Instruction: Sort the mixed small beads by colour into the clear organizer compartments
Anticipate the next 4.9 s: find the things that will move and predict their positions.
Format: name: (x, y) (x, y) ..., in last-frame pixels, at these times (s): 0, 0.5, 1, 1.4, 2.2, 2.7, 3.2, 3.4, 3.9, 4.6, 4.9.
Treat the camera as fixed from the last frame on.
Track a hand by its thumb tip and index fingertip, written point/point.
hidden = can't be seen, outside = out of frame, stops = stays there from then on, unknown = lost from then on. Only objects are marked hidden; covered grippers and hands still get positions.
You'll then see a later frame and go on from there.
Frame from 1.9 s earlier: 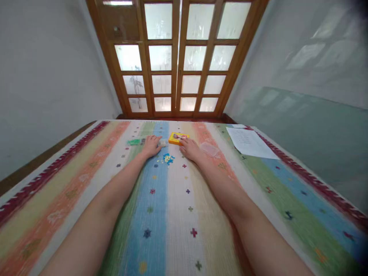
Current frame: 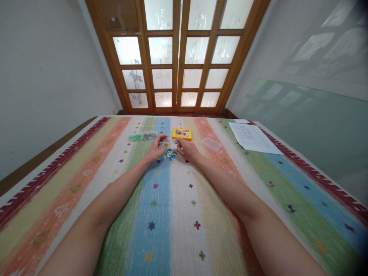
clear plastic box (yellow beads): (170, 143) (172, 146) (170, 144) (170, 146) (185, 133) stops
clear plastic box (dark beads): (149, 136) (149, 136) (149, 136) (149, 136) (154, 138) (157, 140) (160, 141) (166, 142) (169, 142) (173, 144) (175, 146)
left hand: (164, 150)/(167, 137) (166, 153)/(176, 143) (170, 146)/(168, 140) (172, 147)/(171, 143) (159, 145)/(159, 138) (156, 146)/(154, 137) (158, 146)/(157, 136) (167, 147)/(165, 137) (172, 148)/(168, 138) (164, 153)/(174, 139) (166, 156)/(179, 145)
right hand: (178, 146)/(175, 141) (179, 147)/(175, 143) (173, 150)/(170, 141) (174, 149)/(170, 143) (190, 138)/(188, 130) (187, 139)/(185, 138) (179, 144)/(176, 141) (174, 149)/(171, 141) (178, 144)/(176, 144) (182, 145)/(180, 144) (180, 147)/(177, 145)

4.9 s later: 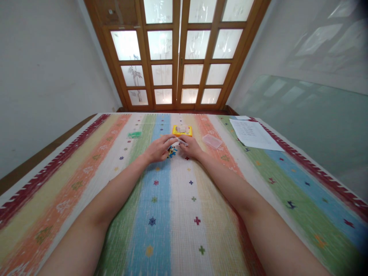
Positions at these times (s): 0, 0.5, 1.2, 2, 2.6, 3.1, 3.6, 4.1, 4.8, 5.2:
clear plastic box (green beads): (135, 135) (135, 135) (137, 134) (139, 135) (150, 135) (168, 142) (169, 142) (165, 138) (167, 140) (167, 136)
left hand: (166, 153)/(179, 142) (169, 142)/(167, 133) (141, 135)/(137, 128) (143, 141)/(139, 133) (151, 140)/(147, 132) (170, 148)/(170, 135) (172, 148)/(171, 136) (164, 142)/(163, 129) (160, 147)/(167, 132) (166, 143)/(164, 127)
right hand: (181, 144)/(177, 142) (173, 147)/(170, 135) (180, 141)/(178, 135) (180, 142)/(176, 136) (179, 142)/(176, 138) (173, 149)/(169, 140) (174, 145)/(170, 143) (175, 141)/(173, 141) (177, 144)/(175, 144) (173, 145)/(171, 137)

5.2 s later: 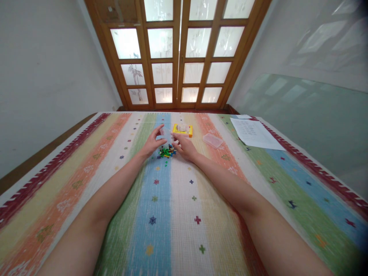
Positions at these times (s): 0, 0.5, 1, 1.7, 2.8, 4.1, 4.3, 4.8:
clear plastic box (yellow beads): (183, 127) (183, 127) (183, 127) (183, 127) (178, 126) (130, 131) (130, 131) (130, 128)
clear plastic box (dark beads): hidden hidden (179, 138) (178, 138) (178, 137) (129, 143) (133, 143) (137, 138)
clear plastic box (green beads): (167, 135) (169, 139) (164, 138) (159, 137) (160, 134) (116, 140) (120, 141) (125, 141)
empty clear plastic box: (213, 140) (213, 140) (213, 140) (185, 131) (180, 128) hidden hidden hidden
yellow cardboard box: (183, 130) (183, 130) (183, 130) (183, 130) (177, 128) (131, 133) (131, 133) (131, 130)
left hand: (166, 142)/(165, 126) (170, 141)/(167, 134) unknown
right hand: (173, 144)/(171, 136) (172, 145)/(168, 135) (184, 135)/(183, 132) (187, 138)/(188, 128) (183, 142)/(181, 131) (136, 148)/(135, 140) (140, 148)/(138, 139) (145, 142)/(140, 135)

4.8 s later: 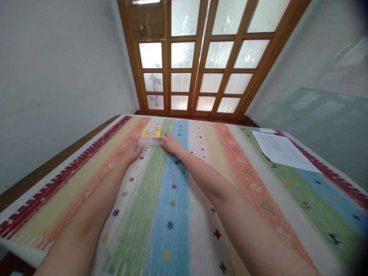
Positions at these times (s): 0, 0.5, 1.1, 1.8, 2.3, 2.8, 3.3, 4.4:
pile of mixed coloured beads: (178, 161) (178, 161) (196, 159) (191, 158) (176, 155) (164, 152) (161, 150) (155, 152)
left hand: (143, 147)/(141, 137) (175, 165)/(177, 153) (198, 160)/(196, 153) (193, 154)/(194, 154) (177, 153)/(176, 154) (166, 152)/(166, 149) (163, 149)/(163, 150) (152, 146)/(151, 146)
right hand: (163, 146)/(159, 138) (193, 148)/(190, 145) (204, 152)/(201, 151) (204, 153)/(201, 153) (204, 154)/(201, 154) stops

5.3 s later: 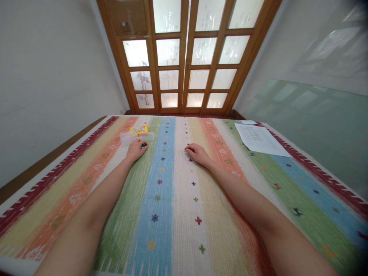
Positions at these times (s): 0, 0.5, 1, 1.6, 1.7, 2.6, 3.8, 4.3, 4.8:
left hand: (147, 147)/(147, 145) (150, 146)/(149, 146) (147, 148)/(146, 148) (157, 148)/(158, 149) (166, 153)/(167, 152) (178, 160)/(177, 148) stops
right hand: (187, 150)/(185, 151) (187, 150)/(185, 152) (187, 150)/(185, 152) (187, 150)/(185, 152) (187, 150)/(185, 152) (182, 160)/(183, 149) unknown

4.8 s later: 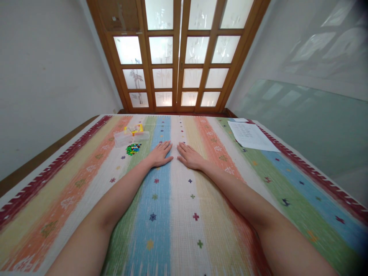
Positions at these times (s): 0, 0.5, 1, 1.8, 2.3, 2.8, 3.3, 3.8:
pile of mixed coloured beads: (133, 149) (133, 149) (133, 149) (133, 149) (133, 149) (135, 146) (163, 149) (184, 155)
left hand: (173, 158)/(173, 146) (174, 159)/(173, 147) (174, 159)/(173, 147) (174, 159)/(173, 147) (157, 150)/(159, 146) (140, 146)/(139, 143) (167, 149)/(168, 146) (186, 157)/(189, 154)
right hand: (178, 158)/(177, 147) (176, 162)/(176, 148) (177, 160)/(176, 148) (177, 160)/(176, 148) (186, 146)/(189, 152) (183, 150)/(185, 154) (183, 150)/(184, 154) (190, 141)/(190, 146)

